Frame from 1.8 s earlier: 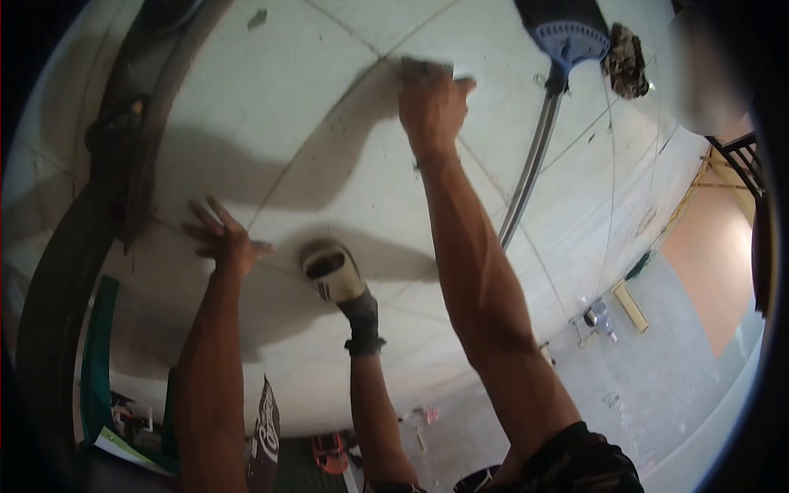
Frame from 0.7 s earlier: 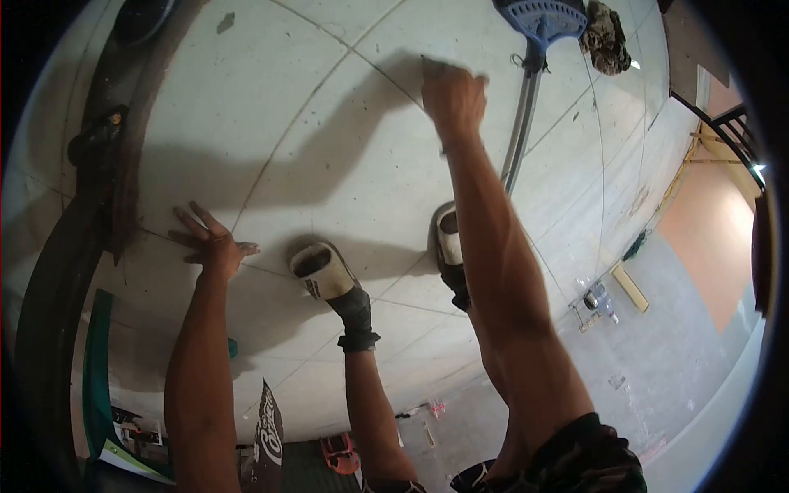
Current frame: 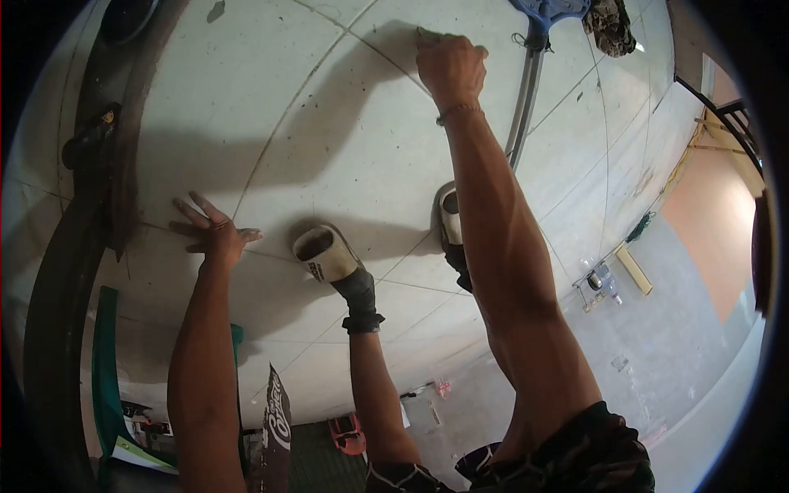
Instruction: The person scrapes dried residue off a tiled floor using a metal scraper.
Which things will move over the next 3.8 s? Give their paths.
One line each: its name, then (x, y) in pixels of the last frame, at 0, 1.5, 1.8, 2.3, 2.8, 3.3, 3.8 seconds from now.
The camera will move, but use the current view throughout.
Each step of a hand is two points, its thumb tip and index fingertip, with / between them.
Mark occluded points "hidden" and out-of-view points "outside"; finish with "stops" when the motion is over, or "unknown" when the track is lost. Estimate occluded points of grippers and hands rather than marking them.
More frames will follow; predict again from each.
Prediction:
metal scraper: (429, 38) (485, 8) (476, 150) (415, 255) (298, 381) (311, 406) (327, 422)
blue broom with black bristles: (530, 81) (530, 81) (530, 81) (530, 81) (591, 26) (466, 2) (433, 280)
right hand: (425, 51)/(439, 55) (477, 16)/(494, 28) (478, 160)/(477, 141) (518, 171)/(539, 164) (611, 116)/(611, 116) (511, 166)/(518, 149) (478, 382)/(490, 360)

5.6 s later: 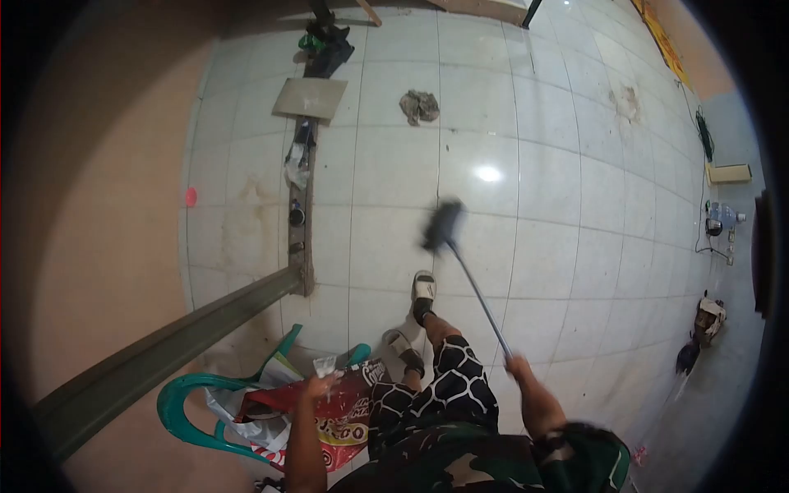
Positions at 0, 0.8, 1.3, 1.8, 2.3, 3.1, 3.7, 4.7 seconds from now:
metal scraper: (324, 369) (295, 220) (349, 160) (421, 38) (425, 37) (439, 59) stops
blue broom with black bristles: (471, 281) (500, 202) (576, 185) (485, 70) (644, 166) (578, 74) (566, 68) (566, 69)
left hand: (337, 372)/(339, 373) (306, 228)/(302, 235) (354, 171)/(350, 173) (428, 40)/(417, 46) (436, 42)/(427, 42) (441, 58)/(439, 62) (443, 60)/(443, 66) (445, 59)/(446, 62)
right hand: (505, 360)/(505, 356) (527, 265)/(528, 266) (592, 281)/(590, 290) (507, 107)/(505, 115) (629, 198)/(623, 207) (606, 120)/(605, 128) (592, 114)/(594, 119) (589, 116)/(594, 122)

